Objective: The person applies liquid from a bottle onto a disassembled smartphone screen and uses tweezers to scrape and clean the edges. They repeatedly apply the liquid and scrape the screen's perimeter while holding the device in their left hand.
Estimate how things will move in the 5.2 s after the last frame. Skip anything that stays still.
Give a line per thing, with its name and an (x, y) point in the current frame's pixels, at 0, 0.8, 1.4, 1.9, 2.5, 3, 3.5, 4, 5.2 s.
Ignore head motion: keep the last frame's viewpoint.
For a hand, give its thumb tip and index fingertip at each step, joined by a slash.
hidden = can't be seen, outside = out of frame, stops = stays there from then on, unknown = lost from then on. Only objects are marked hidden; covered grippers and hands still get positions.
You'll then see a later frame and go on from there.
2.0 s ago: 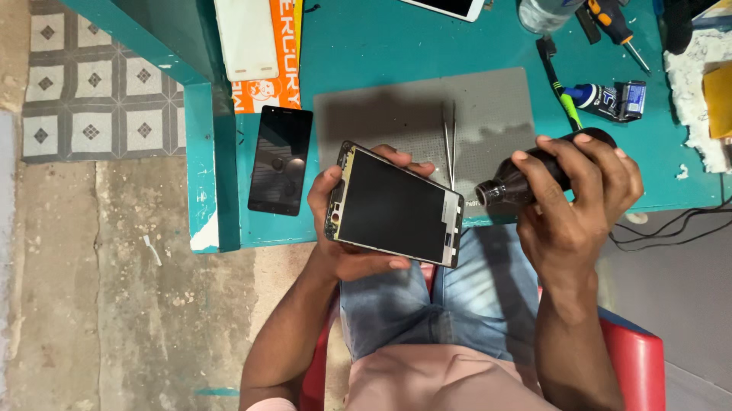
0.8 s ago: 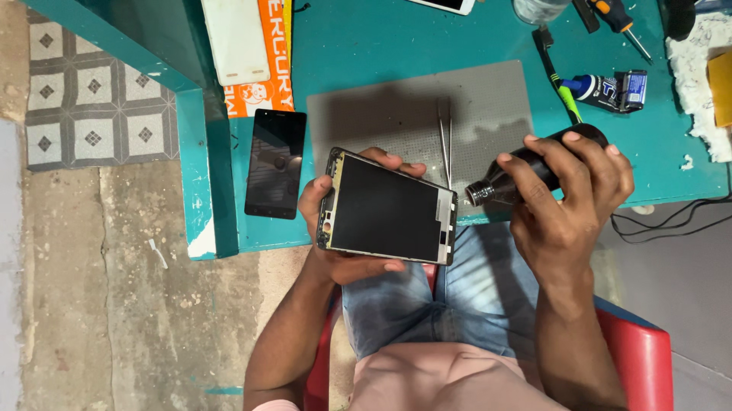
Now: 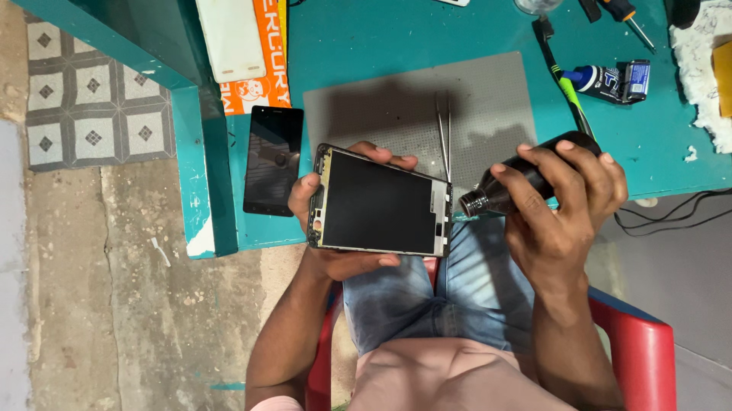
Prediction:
disassembled smartphone with exposed screen: (380, 202) (379, 199) (379, 197) (379, 194) (378, 188) (385, 173) stops
dark glass bottle with white label: (531, 177) (529, 185) (529, 192) (527, 197) (576, 182) (672, 117) (652, 129) stops
metal tweezers: (444, 137) (444, 137) (444, 137) (444, 137) (444, 137) (444, 137) (462, 144) (517, 161) (527, 180)
left hand: (405, 267)/(317, 178) (405, 261)/(315, 174) (405, 261)/(318, 174) (405, 257)/(317, 173) (411, 238)/(329, 173) (413, 206)/(370, 157) (413, 208)/(377, 157) stops
right hand: (512, 179)/(498, 171) (514, 193)/(499, 182) (520, 203)/(497, 189) (512, 205)/(493, 197) (539, 189)/(591, 163) (624, 148)/(709, 132) (444, 178)/(458, 173) (525, 185)/(534, 174) (519, 170)/(517, 164)

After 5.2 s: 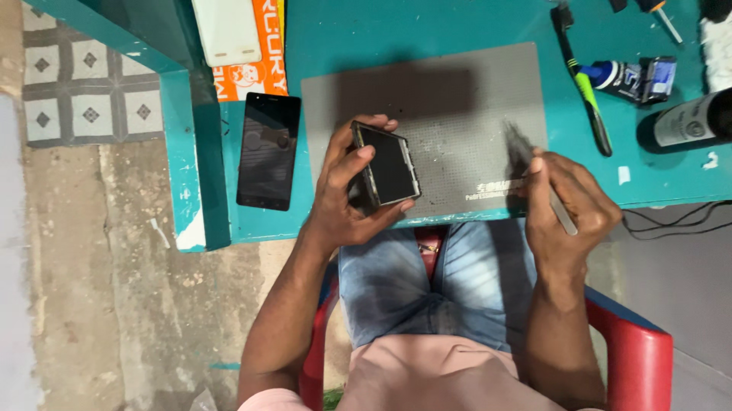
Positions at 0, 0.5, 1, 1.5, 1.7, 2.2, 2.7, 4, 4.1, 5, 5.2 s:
disassembled smartphone with exposed screen: (387, 164) (396, 163) (418, 157) (410, 159) (412, 159) (410, 161) (408, 162) (402, 163) stops
metal tweezers: (542, 180) (593, 163) (659, 168) (528, 217) (525, 220) (513, 218) (521, 216) (500, 179) (504, 174) (524, 202) (532, 211)
left hand: (416, 203)/(373, 151) (420, 201)/(389, 141) (425, 203)/(437, 128) (418, 205)/(422, 135) (419, 205)/(424, 135) (420, 207)/(423, 137) (418, 207)/(418, 138) (416, 208)/(407, 140) stops
right hand: (541, 159)/(539, 152) (517, 179)/(533, 152) (524, 179)/(538, 165) (447, 238)/(461, 212) (447, 237)/(457, 214) (436, 223)/(448, 213) (442, 220)/(451, 216) (429, 179)/(436, 175) (432, 178)/(437, 172) (444, 207)/(444, 202) (454, 221)/(449, 214)

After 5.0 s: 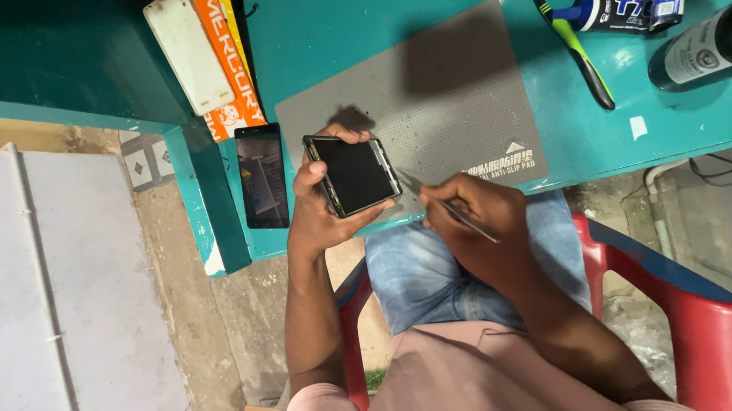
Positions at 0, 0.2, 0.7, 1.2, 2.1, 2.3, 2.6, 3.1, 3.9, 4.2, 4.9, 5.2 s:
disassembled smartphone with exposed screen: (352, 175) (355, 174) (363, 181) (354, 175) (351, 160) (350, 162) (348, 161) (350, 162) (350, 166) stops
metal tweezers: (448, 207) (460, 217) (453, 200) (430, 228) (423, 190) (437, 227) (416, 179) (421, 176) (440, 223) (428, 206) (443, 225) (439, 193)
left hand: (397, 207)/(328, 164) (398, 206)/(331, 163) (404, 214)/(354, 186) (396, 201)/(336, 175) (395, 196)/(322, 144) (396, 199)/(323, 148) (394, 198)/(317, 144) (390, 201)/(316, 148) (392, 203)/(320, 153) (392, 203)/(319, 152) (393, 204)/(322, 155) (389, 203)/(315, 156)
right hand: (425, 201)/(426, 195) (438, 214)/(436, 206) (433, 199)/(428, 196) (414, 223)/(420, 214) (408, 189)/(411, 181) (420, 217)/(427, 215) (405, 186)/(406, 174) (404, 170)/(409, 163) (421, 208)/(431, 209) (413, 197)/(416, 189) (423, 215)/(429, 209) (423, 184)/(425, 180)

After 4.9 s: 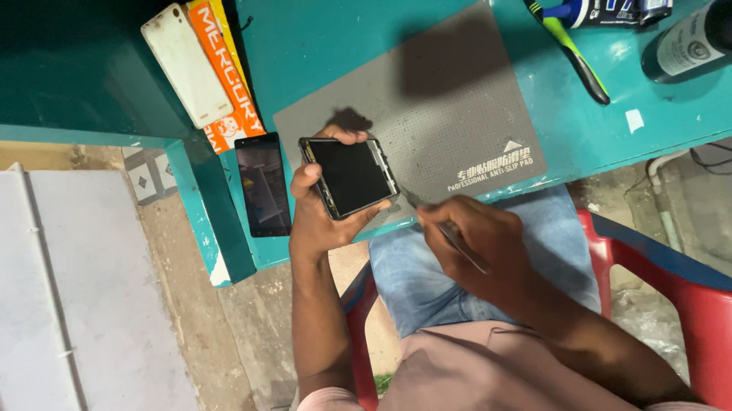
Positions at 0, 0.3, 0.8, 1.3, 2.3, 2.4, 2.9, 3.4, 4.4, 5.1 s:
metal tweezers: (445, 229) (440, 197) (431, 190) (435, 187) (427, 171) (429, 171) (431, 153) (424, 116) (444, 102) (424, 111)
left hand: (394, 210)/(322, 165) (391, 209)/(316, 166) (391, 207)/(308, 173) (389, 208)/(301, 173) (390, 209)/(340, 125) (390, 209)/(343, 129) (389, 206)/(345, 134) (391, 205)/(346, 130) (394, 203)/(351, 131) (394, 205)/(356, 133)
right hand: (425, 220)/(431, 214) (424, 189)/(425, 185) (414, 181)/(419, 178) (416, 178)/(420, 175) (409, 170)/(412, 158) (405, 169)/(411, 157) (409, 154)/(408, 146) (392, 137)/(392, 128) (400, 135)/(408, 125) (390, 137)/(401, 133)

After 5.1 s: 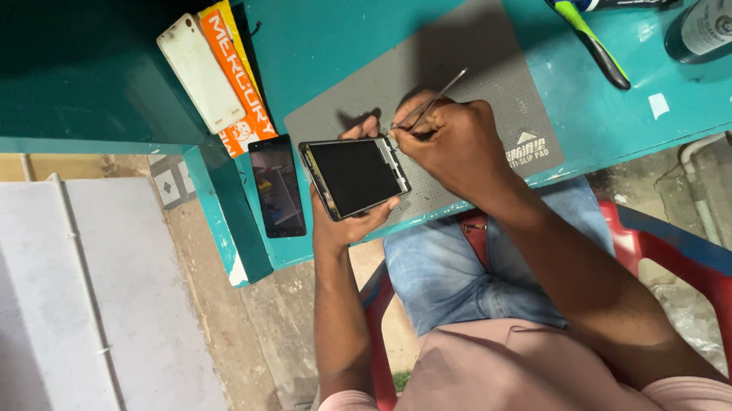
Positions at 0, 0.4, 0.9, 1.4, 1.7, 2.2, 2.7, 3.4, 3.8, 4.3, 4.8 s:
disassembled smartphone with exposed screen: (355, 177) (358, 173) (357, 173) (357, 174) (356, 174) (357, 173) (358, 173) (358, 173) (358, 183) (364, 196) (369, 205)
metal tweezers: (429, 104) (419, 82) (421, 82) (424, 90) (423, 89) (421, 85) (426, 89) (440, 111) (445, 126) (452, 129) (447, 133)
left hand: (401, 199)/(360, 129) (405, 198)/(362, 126) (403, 196)/(361, 127) (405, 195)/(360, 127) (403, 196)/(359, 127) (404, 198)/(360, 126) (405, 202)/(362, 128) (404, 201)/(362, 129) (404, 208)/(361, 135) (414, 212)/(369, 147) (414, 216)/(374, 156)
right hand: (395, 132)/(406, 127) (395, 122)/(401, 115) (395, 123)/(397, 115) (398, 127)/(400, 119) (397, 125)/(398, 119) (403, 130)/(401, 124) (402, 136)/(405, 133) (417, 155)/(416, 150) (423, 174)/(419, 171) stops

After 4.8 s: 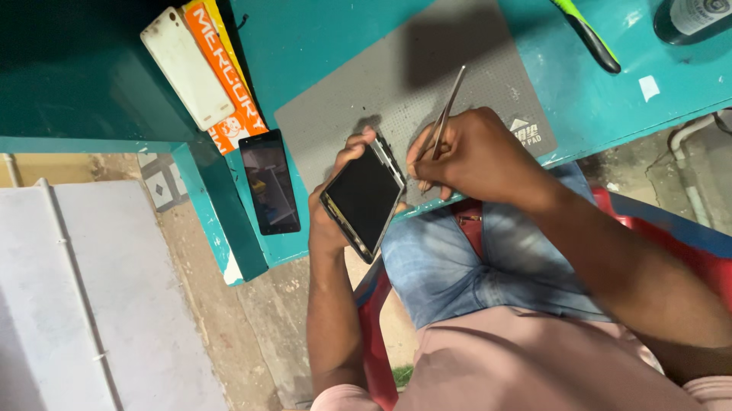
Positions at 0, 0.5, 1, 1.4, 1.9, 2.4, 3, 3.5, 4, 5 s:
disassembled smartphone with exposed screen: (364, 198) (371, 206) (371, 207) (366, 205) (356, 200) (344, 212) (344, 222) (350, 235) (353, 225) (340, 238)
metal tweezers: (440, 123) (444, 130) (448, 132) (505, 90) (433, 143) stops
green and black toothbrush: (579, 21) (579, 21) (579, 21) (579, 21) (579, 21) outside (473, 148) (467, 122) (475, 136) (502, 127)
blue and black glue tube: outside outside outside outside outside outside (571, 3) stops
left hand: (409, 209)/(368, 148) (412, 212)/(372, 151) (410, 212)/(371, 152) (399, 186)/(349, 166) (385, 178)/(326, 171) (309, 172)/(330, 131) (410, 229)/(329, 181) (411, 253)/(338, 183) (414, 238)/(346, 180) (401, 265)/(335, 194)
right hand: (419, 167)/(414, 167) (423, 170)/(417, 170) (425, 175)/(418, 174) (439, 101)/(439, 73) (488, 114)/(485, 87) (573, 23)/outside (451, 152)/(437, 136) (488, 149)/(420, 138) (487, 143)/(430, 141) (500, 152)/(458, 144)

